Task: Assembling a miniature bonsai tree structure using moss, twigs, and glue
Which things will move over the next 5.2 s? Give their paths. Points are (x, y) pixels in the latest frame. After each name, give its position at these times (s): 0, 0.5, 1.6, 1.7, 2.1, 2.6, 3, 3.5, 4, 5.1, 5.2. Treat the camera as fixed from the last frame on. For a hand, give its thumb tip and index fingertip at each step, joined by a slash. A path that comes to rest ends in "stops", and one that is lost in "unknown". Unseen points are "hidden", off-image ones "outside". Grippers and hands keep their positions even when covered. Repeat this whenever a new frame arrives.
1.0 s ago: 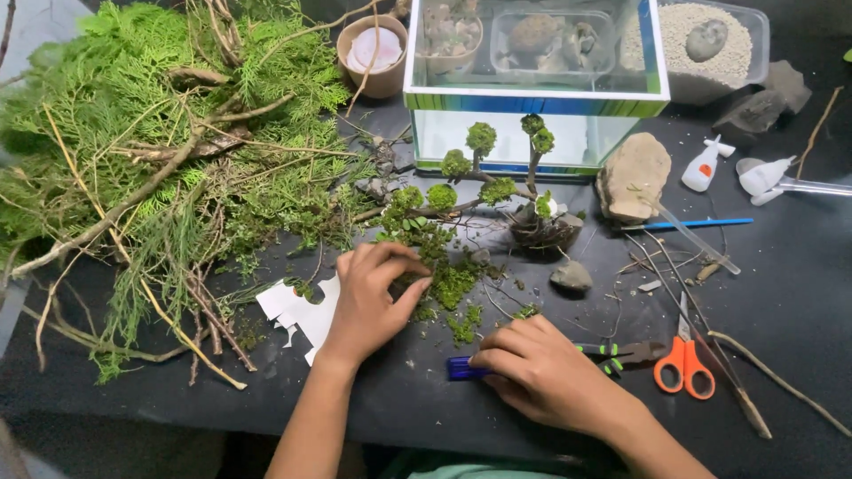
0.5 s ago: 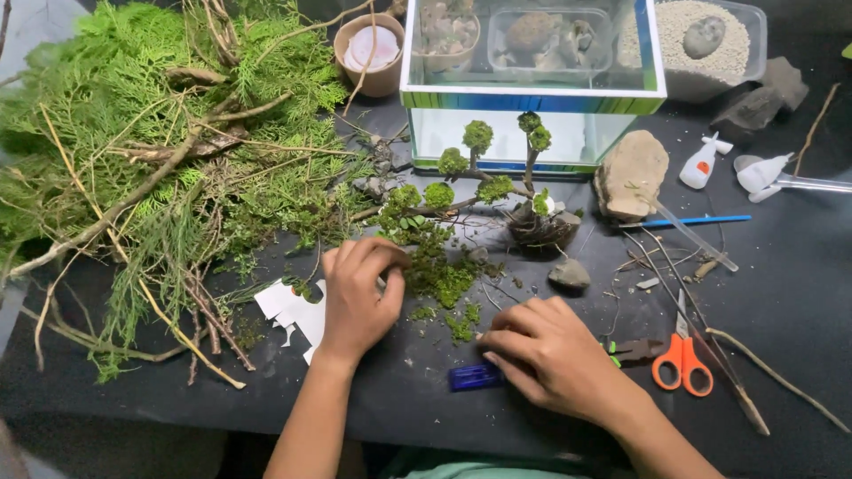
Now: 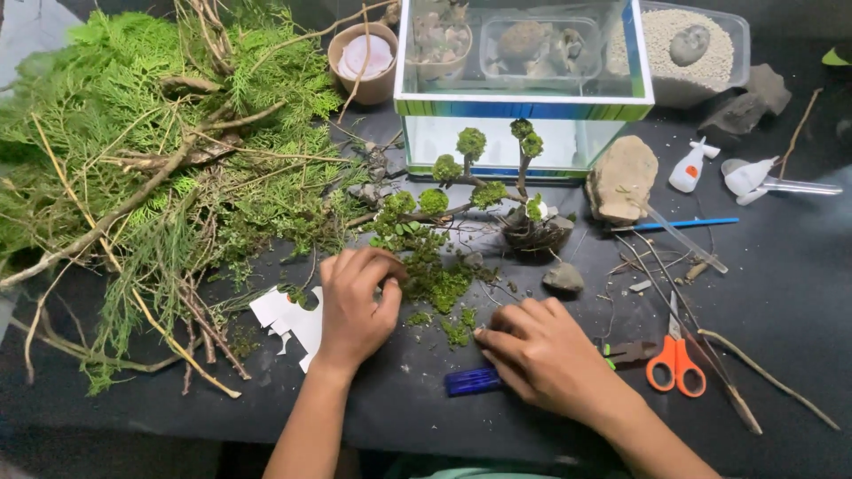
small moss tuft: (467, 317) (466, 316) (497, 300) (504, 296) (505, 297) (522, 277) (514, 281) (504, 280) (492, 282) stops
white glue bottle with orange label: (687, 170) (687, 170) (687, 170) (687, 170) (687, 170) (687, 170) (687, 170) (687, 170) (693, 162) (744, 161) (724, 166)
left hand: (391, 279)/(402, 281) (390, 281)/(402, 284) (395, 286)/(409, 287) (409, 295)/(421, 289) (525, 316)/(524, 289) (515, 299)/(513, 267) (516, 291)/(517, 276) (497, 290)/(499, 283) (484, 292)/(486, 284) stops
right hand: (483, 354)/(477, 335) (475, 322)/(476, 310) (498, 309)/(492, 287) (507, 301)/(499, 281) (515, 297)/(502, 285) (526, 285)/(532, 263) (534, 279)/(526, 255) (611, 244)/(600, 237) (679, 169)/(712, 171) (745, 169)/(718, 150) (726, 175)/(705, 148)

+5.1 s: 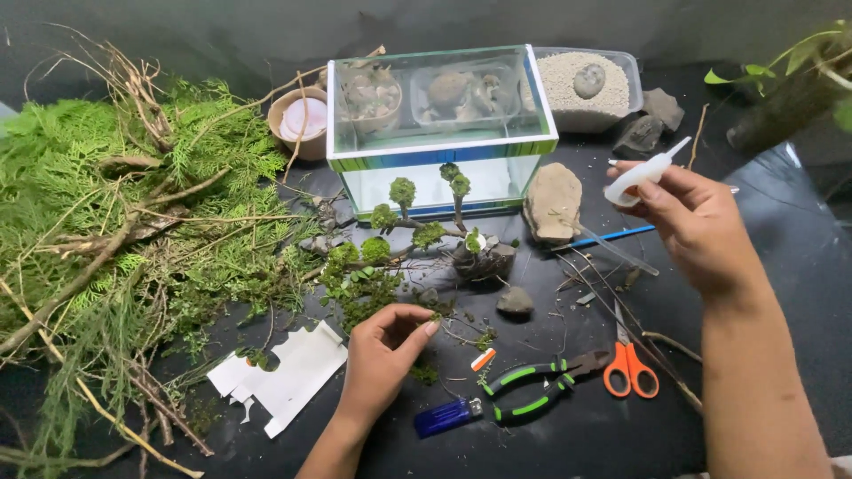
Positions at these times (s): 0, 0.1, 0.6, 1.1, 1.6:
white glue bottle with orange label: (639, 180) (624, 185) (573, 199) (564, 204) (538, 216)
right hand: (641, 187)/(619, 172) (626, 193)/(607, 171) (575, 212)/(588, 190) (567, 210)/(566, 188) (536, 223)/(539, 204)

